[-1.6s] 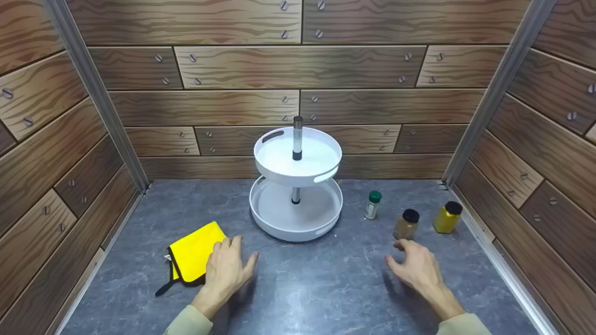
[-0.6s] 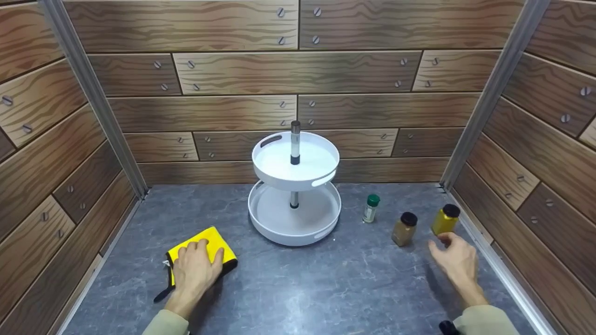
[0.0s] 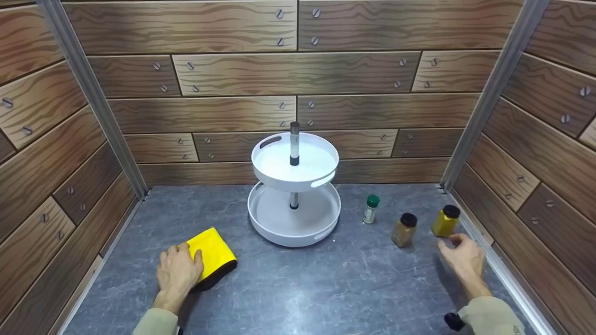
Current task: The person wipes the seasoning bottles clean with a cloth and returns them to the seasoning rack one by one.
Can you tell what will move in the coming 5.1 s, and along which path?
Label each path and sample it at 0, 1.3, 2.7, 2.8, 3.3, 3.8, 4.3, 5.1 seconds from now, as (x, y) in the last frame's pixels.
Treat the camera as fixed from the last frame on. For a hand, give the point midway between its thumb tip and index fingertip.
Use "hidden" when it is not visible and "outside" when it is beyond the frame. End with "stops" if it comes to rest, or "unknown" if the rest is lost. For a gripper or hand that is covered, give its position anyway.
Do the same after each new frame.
yellow cloth with black edging: (209, 257) (207, 258) (210, 255) (209, 254) (207, 255) (206, 254) (211, 250) (221, 248)
yellow seasoning bottle with black cap: (445, 221) (445, 221) (449, 221) (450, 222) (452, 228) (453, 228) (446, 224) (414, 230)
left hand: (205, 251) (192, 255) (196, 248) (195, 247) (200, 241) (201, 240) (207, 236) (226, 235)
right hand: (448, 243) (451, 229) (450, 225) (451, 227) (455, 233) (455, 232) (447, 229) (418, 232)

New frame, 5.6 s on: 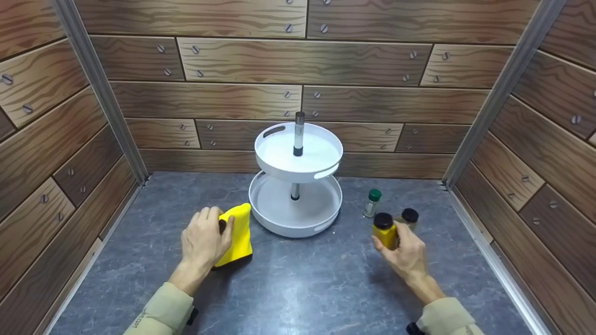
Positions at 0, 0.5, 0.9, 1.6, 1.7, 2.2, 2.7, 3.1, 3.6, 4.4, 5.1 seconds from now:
yellow cloth with black edging: (237, 236) (255, 236) (270, 240) (292, 247) (293, 248) (302, 229) (304, 228) (302, 229) (304, 229) (301, 242) (303, 234)
yellow seasoning bottle with black cap: (385, 231) (351, 241) (326, 248) (311, 249) (312, 249) (315, 248) (314, 250) (320, 243) (316, 250) stops
left hand: (239, 222) (258, 223) (271, 226) (297, 233) (299, 233) (308, 241) (306, 241) (310, 248) (308, 242) (308, 247) (307, 247)
right hand: (388, 232) (354, 244) (331, 252) (319, 252) (318, 251) (320, 251) (319, 253) (324, 247) (324, 253) stops

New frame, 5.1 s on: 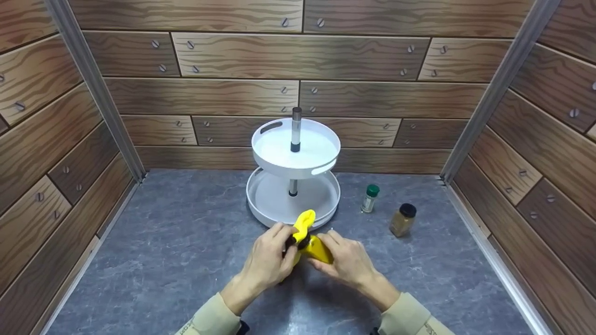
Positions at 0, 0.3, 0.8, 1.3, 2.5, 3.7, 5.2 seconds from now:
yellow cloth with black edging: (301, 230) (298, 239) (294, 248) (298, 247) (305, 257) (303, 248) (288, 250)
yellow seasoning bottle with black cap: (315, 248) (319, 243) (322, 241) (318, 243) (319, 238) (319, 239) (332, 230)
left hand: (305, 243) (303, 247) (297, 237) (301, 237) (314, 253) (312, 244) (290, 241)
right hand: (321, 252) (323, 248) (328, 243) (324, 245) (323, 239) (323, 239) (336, 231)

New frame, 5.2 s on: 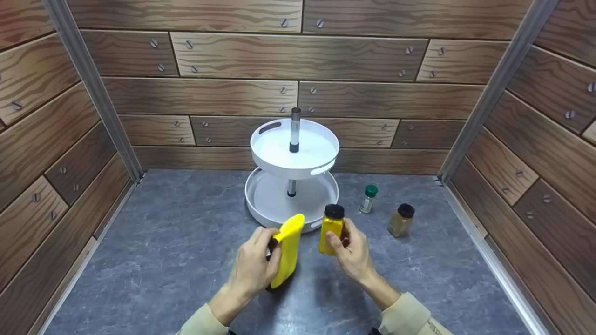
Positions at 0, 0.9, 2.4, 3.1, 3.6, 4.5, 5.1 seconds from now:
yellow cloth with black edging: (287, 250) (281, 246) (283, 249) (287, 251) (291, 249) (301, 247) (303, 253)
yellow seasoning bottle with black cap: (331, 230) (320, 261) (319, 266) (320, 257) (317, 250) (318, 236) (318, 236)
left hand: (289, 241) (282, 238) (283, 242) (288, 243) (293, 242) (307, 253) (309, 251)
right hand: (335, 231) (328, 264) (326, 267) (327, 259) (323, 252) (322, 237) (323, 236)

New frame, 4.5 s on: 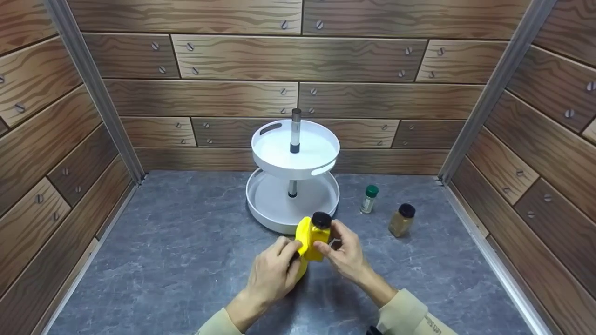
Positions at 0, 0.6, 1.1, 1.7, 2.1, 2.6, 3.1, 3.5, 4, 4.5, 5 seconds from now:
yellow cloth with black edging: (302, 247) (304, 253) (303, 245) (304, 251) (302, 255) (300, 245) (301, 255) (299, 264) (293, 263) (289, 258) (290, 258)
yellow seasoning bottle with black cap: (319, 236) (319, 236) (317, 242) (323, 232) (319, 235) (314, 246) (320, 235) (325, 228) (331, 240) (332, 255) (330, 261)
left hand: (308, 253) (310, 251) (310, 243) (311, 253) (309, 253) (307, 243) (308, 255) (305, 257) (292, 249) stops
right hand: (323, 237) (324, 236) (322, 242) (328, 232) (324, 235) (320, 246) (325, 236) (331, 229) (339, 241) (341, 259) (340, 266)

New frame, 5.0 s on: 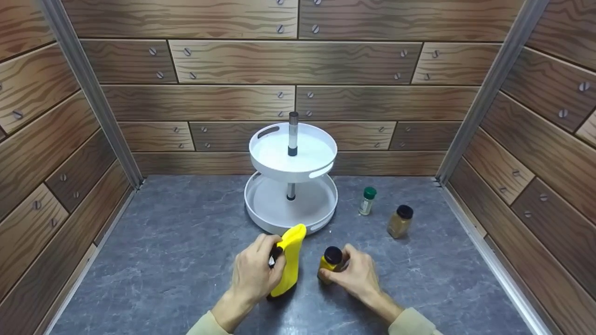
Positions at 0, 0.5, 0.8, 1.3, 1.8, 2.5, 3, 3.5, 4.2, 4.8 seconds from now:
yellow cloth with black edging: (289, 261) (289, 260) (291, 260) (292, 261) (293, 261) (295, 259) (301, 251) (301, 242) (304, 258) (304, 246)
yellow seasoning bottle with black cap: (329, 263) (328, 264) (329, 264) (328, 264) (327, 263) (323, 256) (316, 249) (316, 245) (323, 233) (318, 245)
left hand: (290, 249) (290, 249) (292, 248) (292, 249) (293, 250) (295, 247) (304, 244) (309, 251) (311, 259) (312, 247)
right hand: (339, 268) (336, 267) (335, 265) (335, 266) (335, 264) (330, 255) (323, 249) (323, 244) (329, 233) (324, 244)

